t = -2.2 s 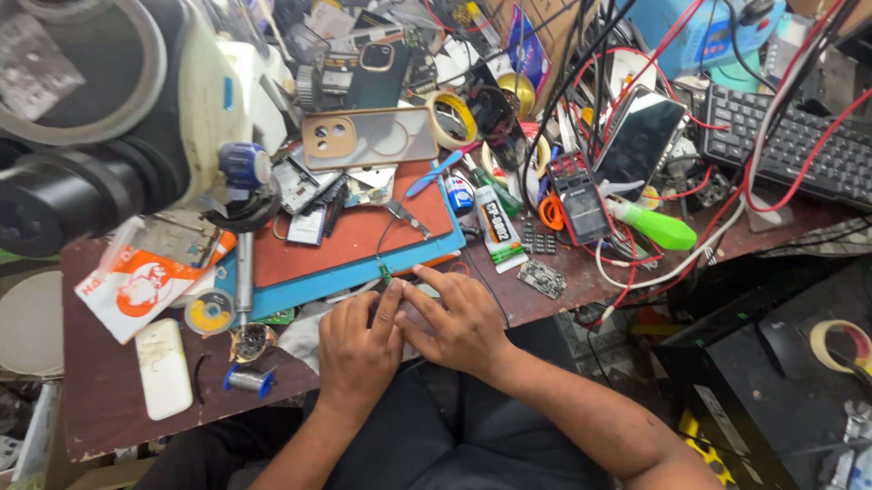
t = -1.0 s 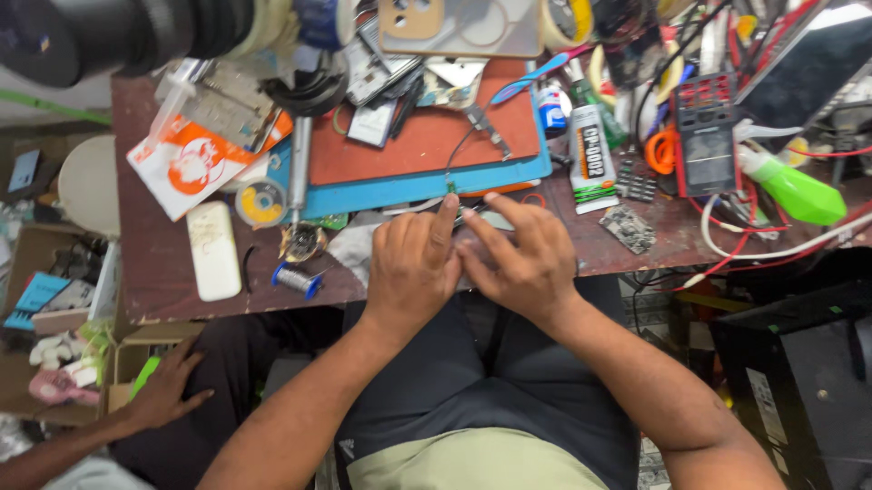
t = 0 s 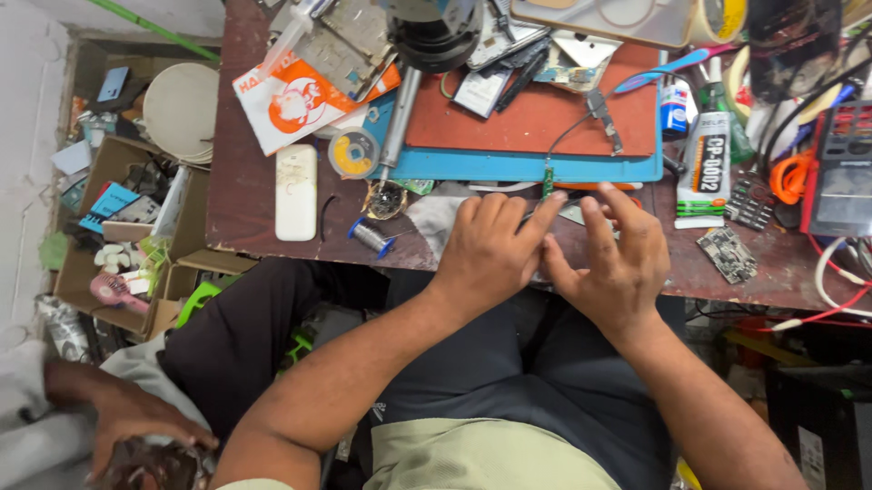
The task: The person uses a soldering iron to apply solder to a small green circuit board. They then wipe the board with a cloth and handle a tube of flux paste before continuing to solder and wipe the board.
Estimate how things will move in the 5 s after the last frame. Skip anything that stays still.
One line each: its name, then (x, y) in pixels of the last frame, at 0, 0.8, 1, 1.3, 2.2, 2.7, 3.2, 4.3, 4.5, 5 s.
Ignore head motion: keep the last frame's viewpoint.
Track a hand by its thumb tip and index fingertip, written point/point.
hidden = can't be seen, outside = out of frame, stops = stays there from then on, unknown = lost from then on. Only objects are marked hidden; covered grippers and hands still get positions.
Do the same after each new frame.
left hand: (541, 240)/(564, 191) (536, 236)/(560, 186) (535, 237)/(559, 187) (537, 242)/(553, 208) (526, 244)/(546, 212) (522, 245)/(541, 214) (521, 240)/(539, 210) (529, 240)/(530, 224) stops
right hand: (554, 232)/(589, 201) (551, 236)/(569, 202) (547, 239)/(566, 204) (543, 245)/(564, 210) (540, 245)/(557, 230) (538, 246)/(557, 233) (537, 248)/(557, 232) (539, 247)/(553, 220) (542, 246)/(553, 220) (544, 241)/(554, 218)

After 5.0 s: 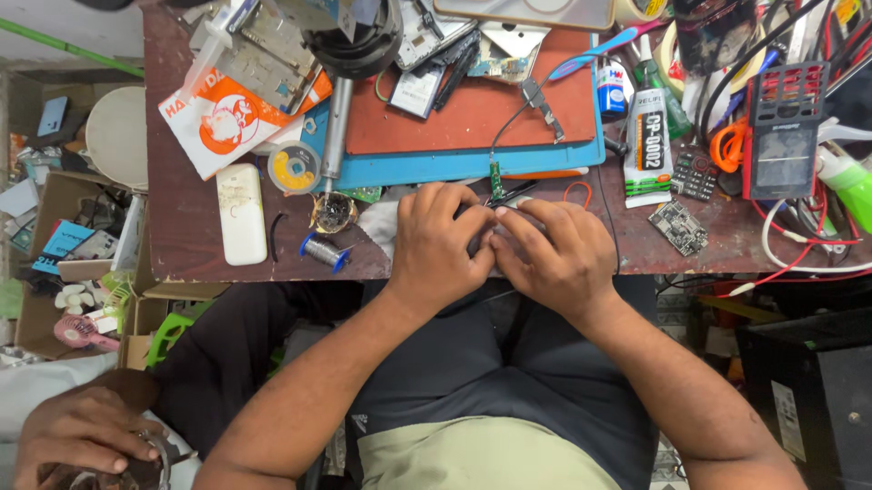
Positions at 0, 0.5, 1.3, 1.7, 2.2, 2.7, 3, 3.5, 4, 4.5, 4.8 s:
left hand: (489, 239)/(487, 224) (488, 242)/(485, 224) (508, 242)/(495, 219) (504, 225)/(493, 215) (506, 214)/(495, 185) (499, 222)/(493, 179) (485, 220)/(489, 197) (486, 224)/(488, 210) (497, 223)/(497, 189) (498, 218)/(497, 164) (501, 212)/(508, 164)
right hand: (498, 233)/(504, 210) (498, 235)/(504, 211) (519, 228)/(524, 220) (545, 221)/(542, 211) (545, 220)/(540, 215) (515, 224)/(519, 217) (501, 228)/(508, 224) (502, 230)/(514, 233) (504, 226)/(513, 202) (508, 224)/(516, 209) (507, 217)/(515, 207)

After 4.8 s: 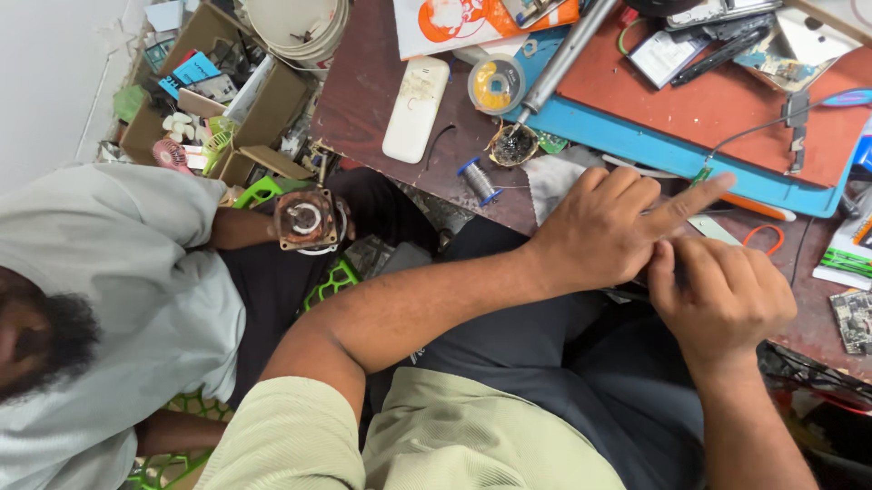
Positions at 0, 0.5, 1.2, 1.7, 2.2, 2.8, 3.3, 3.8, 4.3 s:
left hand: (671, 228)/(728, 184) (664, 236)/(725, 187) (651, 242)/(717, 195) (653, 242)/(706, 205) (651, 241)/(706, 202) (646, 242)/(701, 205) stops
right hand: (670, 235)/(688, 229) (670, 237)/(703, 216) (662, 244)/(693, 225) (677, 241)/(742, 214) (674, 240)/(721, 214) (672, 240)/(726, 211) (670, 242)/(712, 222) (671, 242)/(714, 217) (672, 241)/(723, 215)

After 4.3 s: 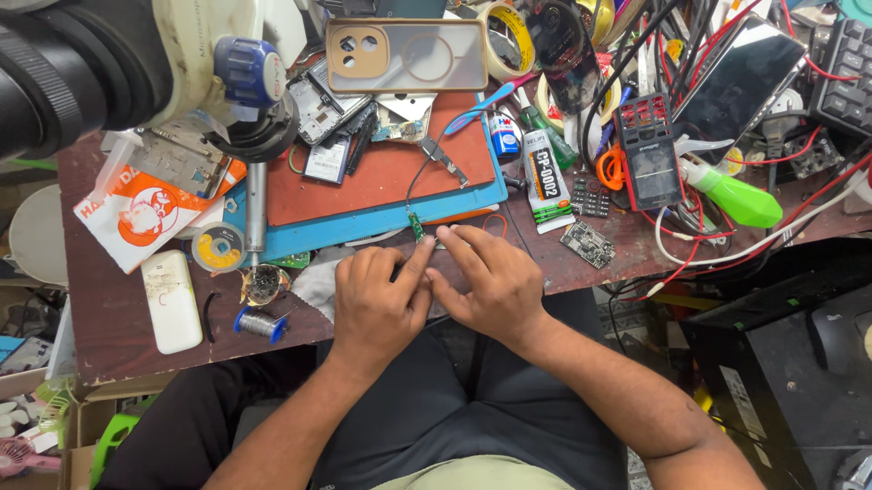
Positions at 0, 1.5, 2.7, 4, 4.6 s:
left hand: (424, 274)/(429, 233) (435, 263)/(414, 219) (429, 258)/(419, 223) (432, 257)/(422, 219) (430, 253)/(424, 218)
right hand: (433, 267)/(443, 232) (442, 257)/(460, 217) (450, 253)/(455, 225) (458, 254)/(457, 222) (460, 255)/(458, 224)

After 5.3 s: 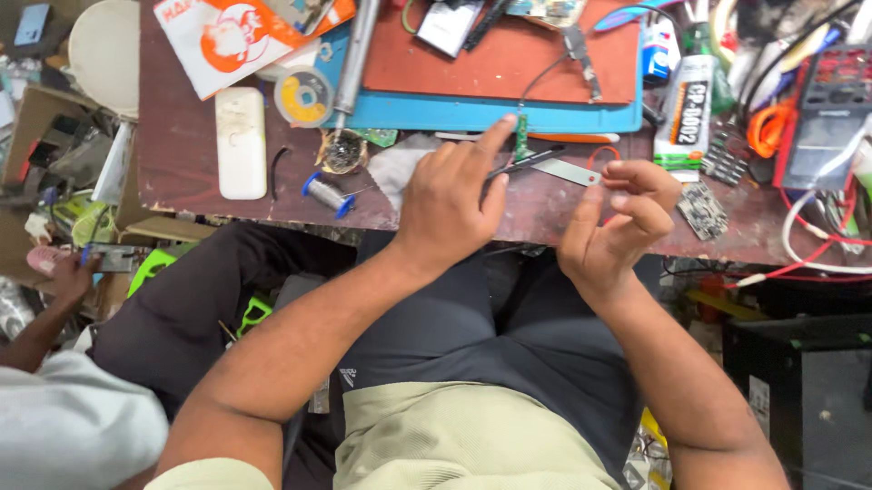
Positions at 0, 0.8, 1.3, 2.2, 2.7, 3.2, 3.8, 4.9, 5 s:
black soldering iron with cord: hidden hidden (531, 263) (758, 113) (739, 156) stops
thin black tweezers: (526, 161) (527, 163) (539, 165) hidden hidden outside hidden hidden hidden
left hand: (501, 181)/(510, 115) (501, 183)/(508, 120) (500, 187)/(515, 129) (821, 8)/outside outside outside (552, 150)/(576, 124) (516, 183)/(533, 149) (511, 186)/(527, 150)
right hand: (587, 180)/(614, 189) (703, 159)/(720, 176) (669, 210)/(686, 214) outside (632, 151)/(645, 117) (614, 176)/(625, 147) (605, 167)/(606, 150) (525, 195)/(529, 187) (517, 202)/(519, 198)

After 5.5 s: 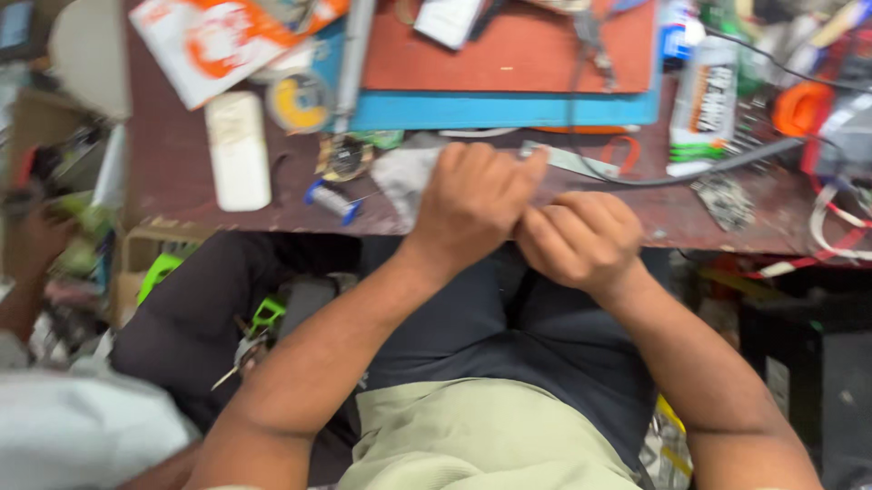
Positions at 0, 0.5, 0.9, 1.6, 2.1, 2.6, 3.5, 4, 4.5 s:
left hand: (522, 186)/(540, 149) (529, 184)/(542, 151) (519, 182)/(534, 153) (521, 175)/(543, 133) (531, 174)/(548, 123) stops
right hand: (523, 207)/(530, 210) (524, 206)/(533, 201) (519, 221)/(524, 205) (542, 184)/(581, 139) (545, 184)/(572, 136) (545, 185)/(566, 138) outside unknown

